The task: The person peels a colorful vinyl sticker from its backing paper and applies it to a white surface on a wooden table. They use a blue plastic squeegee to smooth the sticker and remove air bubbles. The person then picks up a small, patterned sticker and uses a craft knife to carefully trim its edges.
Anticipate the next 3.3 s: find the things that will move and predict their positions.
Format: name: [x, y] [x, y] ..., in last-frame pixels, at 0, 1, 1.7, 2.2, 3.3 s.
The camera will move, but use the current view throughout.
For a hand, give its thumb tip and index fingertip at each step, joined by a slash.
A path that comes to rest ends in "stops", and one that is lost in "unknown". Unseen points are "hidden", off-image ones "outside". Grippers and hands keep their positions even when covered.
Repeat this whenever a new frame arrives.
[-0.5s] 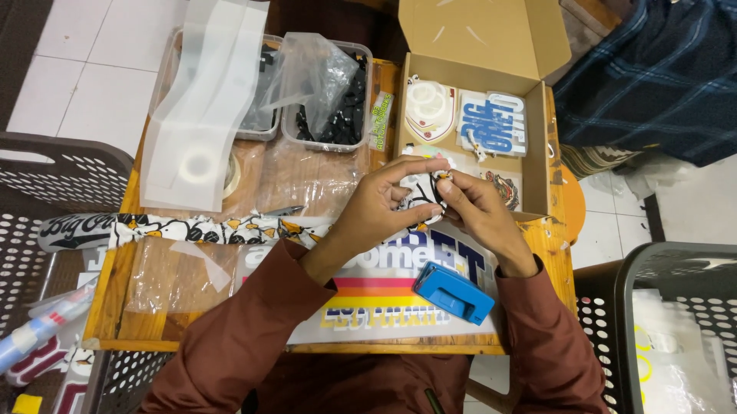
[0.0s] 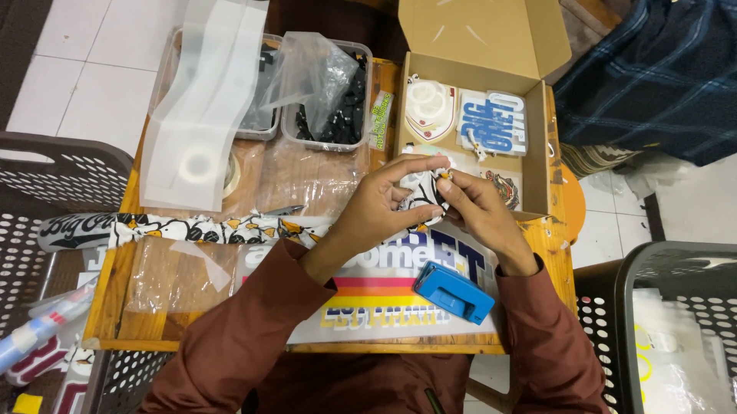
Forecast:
long duck-patterned sticker strip: [271, 228] [270, 229] [273, 228] [285, 233] [271, 245]
small white sticker scrap: hidden hidden [489, 179] [561, 161] [472, 165]
left hand: [441, 212]/[443, 159] [439, 214]/[445, 159] [440, 209]/[443, 149] [439, 208]/[437, 147] [421, 193]/[421, 128]
right hand: [442, 181]/[438, 202] [441, 181]/[439, 202] [496, 172]/[488, 185] [562, 160]/[571, 157] [468, 171]/[481, 159]

